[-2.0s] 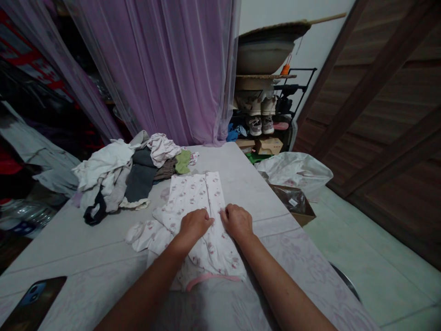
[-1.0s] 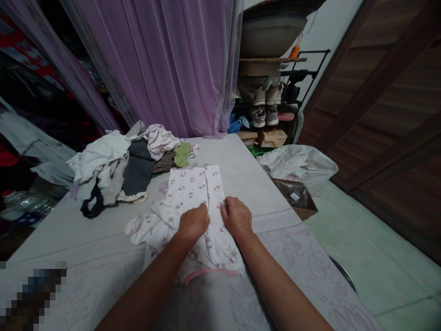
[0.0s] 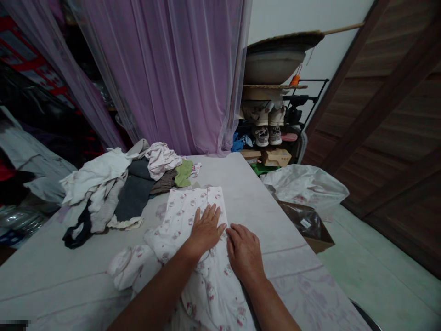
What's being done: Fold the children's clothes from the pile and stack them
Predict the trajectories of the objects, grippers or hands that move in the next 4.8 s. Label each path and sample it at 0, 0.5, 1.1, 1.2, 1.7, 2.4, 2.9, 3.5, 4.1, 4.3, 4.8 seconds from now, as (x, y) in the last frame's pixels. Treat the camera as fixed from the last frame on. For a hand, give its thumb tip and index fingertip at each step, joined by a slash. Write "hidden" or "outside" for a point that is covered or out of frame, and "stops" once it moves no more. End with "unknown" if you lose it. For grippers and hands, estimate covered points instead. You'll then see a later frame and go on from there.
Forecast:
white printed child's shirt with pink collar: (200, 245) (201, 245) (201, 245) (199, 245) (194, 249) (189, 254) (190, 253) (191, 253) (187, 255) (184, 255) (188, 257)
left hand: (224, 223)/(221, 209) (227, 201)/(222, 190) (211, 265)/(220, 246) (202, 277)/(211, 256) (169, 282)/(177, 274) (129, 262)/(128, 272) (82, 285)/(87, 287) (124, 273)/(117, 265) (116, 259)/(106, 271) (118, 257)/(111, 267) (103, 276)/(105, 263)
right hand: (230, 237)/(225, 229) (231, 238)/(225, 230) (230, 237)/(226, 230) (231, 239)/(226, 231) (196, 321)/(196, 309) (210, 314)/(201, 318) (204, 316)/(204, 329) (179, 324)/(172, 292) (186, 314)/(181, 291) (216, 273)/(206, 273) (199, 290)/(199, 290)

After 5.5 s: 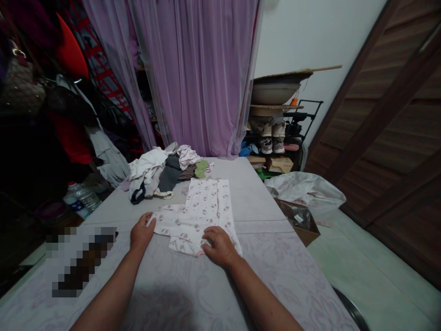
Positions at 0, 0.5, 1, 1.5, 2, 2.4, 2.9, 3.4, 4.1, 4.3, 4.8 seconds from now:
left hand: (154, 218)/(152, 215) (154, 218)/(152, 214) (155, 217)/(152, 213) (163, 207)/(160, 202) (157, 211)/(154, 206) (153, 215)/(151, 209) (159, 213)/(156, 210) (158, 214)/(157, 209) (159, 207)/(157, 204) (167, 197)/(163, 194) (210, 174)/(207, 174)
right hand: (205, 245)/(202, 241) (208, 239)/(202, 238) (210, 234)/(207, 234) (214, 232)/(211, 232) (200, 252)/(199, 242) (206, 243)/(205, 228) (206, 248)/(206, 230) (207, 251)/(206, 235) (216, 243)/(214, 246) (218, 240)/(216, 244) (229, 229)/(227, 234)

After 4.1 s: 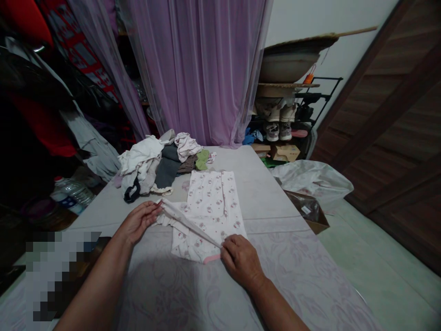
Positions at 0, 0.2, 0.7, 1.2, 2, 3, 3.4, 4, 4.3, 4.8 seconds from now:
left hand: (156, 209)/(153, 204) (165, 197)/(160, 193) (214, 167)/(210, 167) (229, 176)/(225, 171) (238, 227)/(232, 205) (248, 250)/(242, 218) (249, 251)/(242, 217) (247, 243)/(242, 217) (220, 221)/(216, 207) (193, 176)/(190, 177)
right hand: (225, 248)/(223, 250) (227, 243)/(225, 247) (239, 230)/(236, 236) (242, 228)/(238, 232) (248, 243)/(245, 234) (223, 188)/(222, 180) (220, 183)/(219, 175) (217, 182)/(216, 176) (215, 187)/(212, 182) (216, 185)/(217, 178)

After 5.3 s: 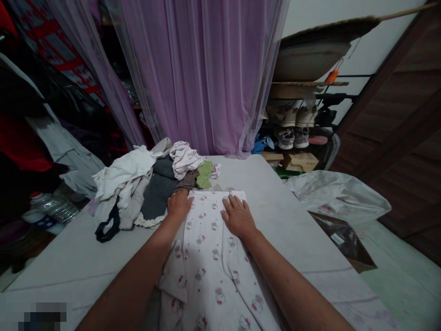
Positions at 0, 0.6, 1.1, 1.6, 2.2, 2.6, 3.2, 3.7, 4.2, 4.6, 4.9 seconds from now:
white printed child's shirt with pink collar: (216, 255) (217, 257) (222, 256) (221, 252) (221, 259) (219, 268) (220, 272) (218, 268) (217, 275) (217, 309) (220, 286)
left hand: (190, 197)/(187, 195) (201, 203)/(199, 194) (213, 232)/(210, 217) (218, 255)/(215, 235) (178, 285)/(185, 263) outside/(166, 312) outside (130, 277)/(129, 267) (138, 253)/(132, 257) (203, 308)/(195, 276) (197, 287)/(194, 249)
right hand: (223, 211)/(223, 199) (228, 209)/(227, 198) (228, 209)/(228, 198) (226, 259)/(224, 240) (229, 275)/(224, 259) outside outside outside outside (207, 267)/(204, 240) (225, 260)/(227, 252)

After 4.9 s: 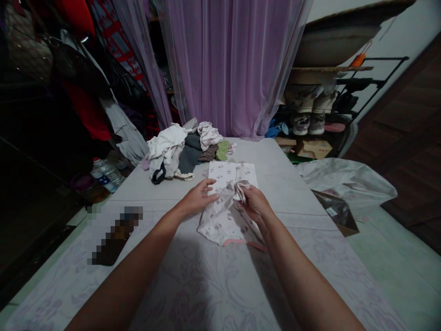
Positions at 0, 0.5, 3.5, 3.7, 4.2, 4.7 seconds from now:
white printed child's shirt with pink collar: (232, 200) (234, 202) (244, 200) (243, 199) stops
left hand: (219, 197)/(216, 184) (219, 216)/(218, 211) (238, 221)/(240, 215) (239, 216)/(239, 208) (229, 209)/(228, 196) (227, 208)/(223, 199)

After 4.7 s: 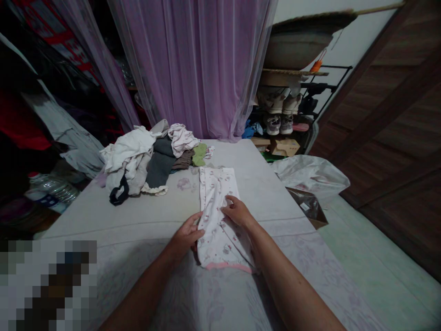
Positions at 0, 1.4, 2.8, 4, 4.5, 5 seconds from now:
left hand: (206, 229)/(202, 214) (206, 217)/(207, 218) (219, 222)/(214, 202) (207, 187)/(206, 187) (210, 178)/(206, 178) (206, 172)/(204, 171)
right hand: (222, 208)/(224, 197) (221, 203)/(218, 200) (204, 169)/(202, 165) (218, 184)/(216, 181) (222, 183)/(219, 181) (223, 183)/(219, 181)

